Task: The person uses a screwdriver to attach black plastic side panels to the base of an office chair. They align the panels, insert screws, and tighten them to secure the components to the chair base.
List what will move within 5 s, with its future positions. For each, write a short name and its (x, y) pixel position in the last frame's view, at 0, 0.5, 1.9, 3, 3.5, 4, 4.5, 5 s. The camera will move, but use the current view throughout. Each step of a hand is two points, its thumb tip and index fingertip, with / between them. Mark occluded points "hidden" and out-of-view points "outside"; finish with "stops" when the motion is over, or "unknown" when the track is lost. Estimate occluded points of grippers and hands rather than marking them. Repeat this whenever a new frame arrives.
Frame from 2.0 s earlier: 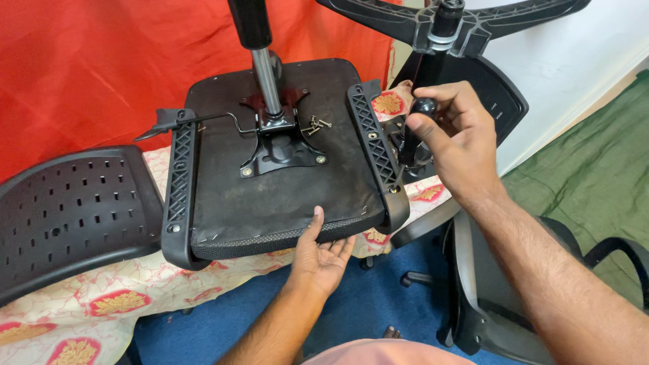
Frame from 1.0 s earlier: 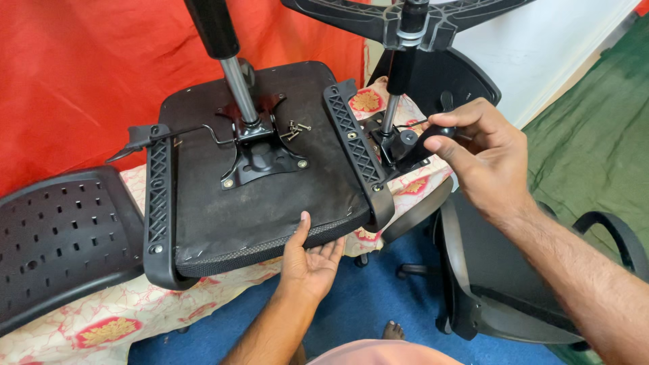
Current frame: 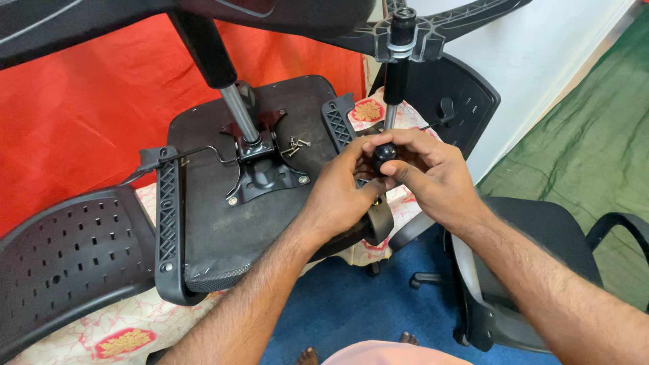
black-handled screwdriver: (382, 161) (392, 152) (397, 156) (402, 156) (413, 155) (409, 153) (415, 154) (410, 163)
left hand: (390, 183)/(385, 141) (395, 171)/(390, 153) (398, 185)/(396, 161) (394, 191)/(400, 162) (410, 182)/(404, 156) (418, 180)/(394, 160) (406, 182)/(407, 163) (412, 185)/(386, 168)
right hand: (387, 167)/(378, 141) (388, 158)/(390, 130) (408, 160)/(389, 140) (399, 167)/(395, 141) (420, 163)/(405, 141) (405, 166)/(393, 136) (416, 167)/(417, 140) (426, 162)/(401, 151)

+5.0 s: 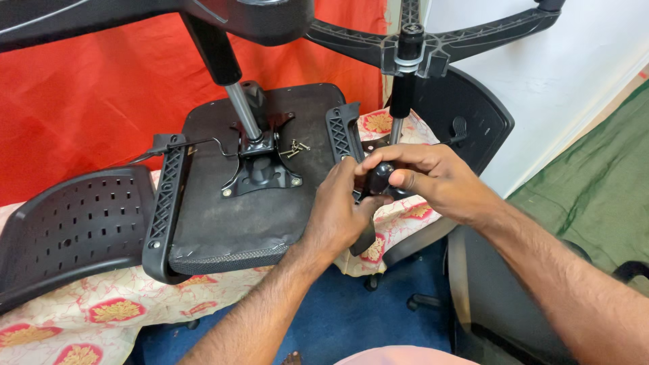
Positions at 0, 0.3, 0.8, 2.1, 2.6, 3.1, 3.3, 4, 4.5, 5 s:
black-handled screwdriver: (379, 177) (376, 166) (385, 169) (381, 155) (375, 171) (376, 165) (382, 159) (371, 168) (374, 173) (368, 172)
left hand: (384, 199)/(359, 179) (387, 188)/(369, 167) (374, 195)/(381, 175) (373, 187)/(376, 174) (369, 196)/(368, 167) (375, 192)/(363, 172) (377, 184)/(365, 172) (379, 201)/(372, 173) (369, 201)/(368, 176) (366, 194)/(352, 172)
right hand: (388, 178)/(368, 164) (373, 171)/(359, 151) (383, 178)/(381, 157) (371, 164)/(377, 139) (379, 181)/(368, 160) (383, 169)/(364, 155) (374, 167)/(367, 143) (375, 173)/(361, 155) (384, 178)/(364, 165) (380, 165)/(348, 159)

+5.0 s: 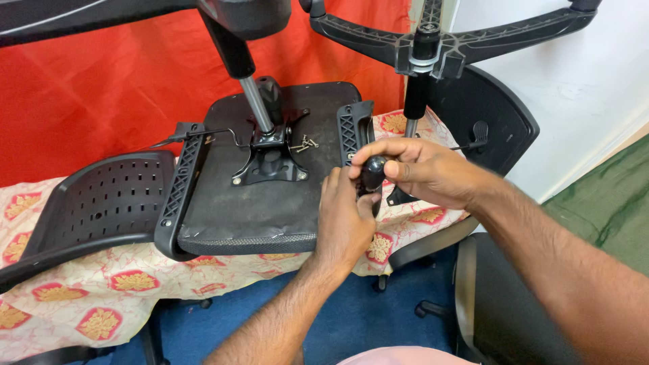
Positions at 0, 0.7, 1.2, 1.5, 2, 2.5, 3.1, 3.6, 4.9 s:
black-handled screwdriver: (372, 173) (374, 159) (372, 170) (370, 177) (355, 182) (365, 171) (370, 174) (366, 172) (360, 166)
left hand: (371, 195)/(358, 172) (360, 191)/(370, 177) (371, 203)/(364, 189) (376, 203)/(355, 193) (363, 195)/(343, 195) (365, 199)/(373, 187) (372, 198)/(368, 173) (379, 193)/(355, 179) (376, 193)/(363, 167)
right hand: (382, 167)/(353, 160) (367, 170)/(376, 147) (376, 177)/(370, 152) (379, 180)/(360, 163) (344, 202)/(337, 167) (360, 188)/(359, 159) (378, 184)/(359, 166) (380, 174)/(348, 167) (365, 167)/(346, 150)

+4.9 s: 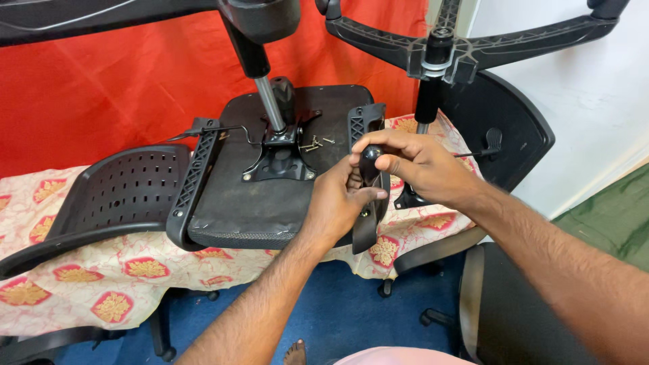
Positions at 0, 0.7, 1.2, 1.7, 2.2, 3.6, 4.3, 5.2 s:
black-handled screwdriver: (369, 165) (385, 159) (378, 170) (375, 169) (375, 163) (342, 157) (335, 162) (353, 149)
upside-down black office chair with side panels: (278, 168) (278, 168) (278, 168) (278, 168) (278, 168) (262, 171) (277, 170) (277, 170)
left hand: (385, 193)/(373, 167) (373, 192)/(379, 174) (375, 200)/(376, 183) (385, 197)/(372, 167) (342, 215)/(343, 227) (308, 222)/(326, 244) (350, 125)/(367, 122) (359, 119)/(377, 115)
right hand: (374, 166)/(356, 149) (372, 167)/(381, 145) (377, 180)/(375, 155) (379, 171)/(362, 150) (381, 150)/(368, 138) (343, 124)/(341, 144) (366, 113)/(344, 122) (359, 168)/(352, 174)

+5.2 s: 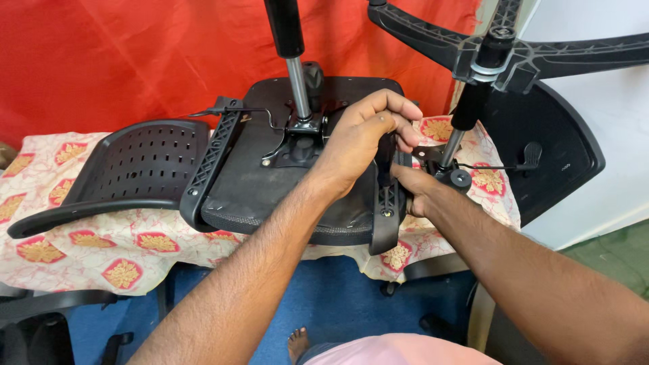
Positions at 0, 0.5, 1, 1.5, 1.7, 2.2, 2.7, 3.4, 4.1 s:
black-handled screwdriver: (385, 149) (402, 144) (399, 149) (374, 139) (387, 140) (409, 142) (382, 142) (382, 144) (379, 149)
left hand: (396, 118)/(417, 116) (419, 101)/(445, 100) (427, 124)/(440, 114) (402, 98)/(402, 104) (410, 94)/(409, 132) (440, 133)/(428, 124) (404, 126)/(401, 117) (412, 127)/(399, 121) (396, 118)/(408, 115)

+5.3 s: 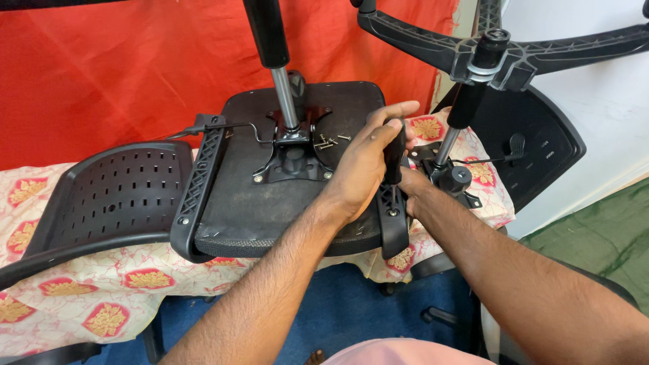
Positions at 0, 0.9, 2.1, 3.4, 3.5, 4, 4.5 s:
black-handled screwdriver: (393, 153) (394, 153) (412, 154) (408, 152) (405, 149) (411, 155) (410, 155)
left hand: (400, 122)/(415, 109) (420, 131)/(409, 122) (423, 128)/(440, 117) (441, 142)/(424, 131) (436, 129)/(431, 125) (442, 146)/(426, 138) (438, 149)/(424, 136)

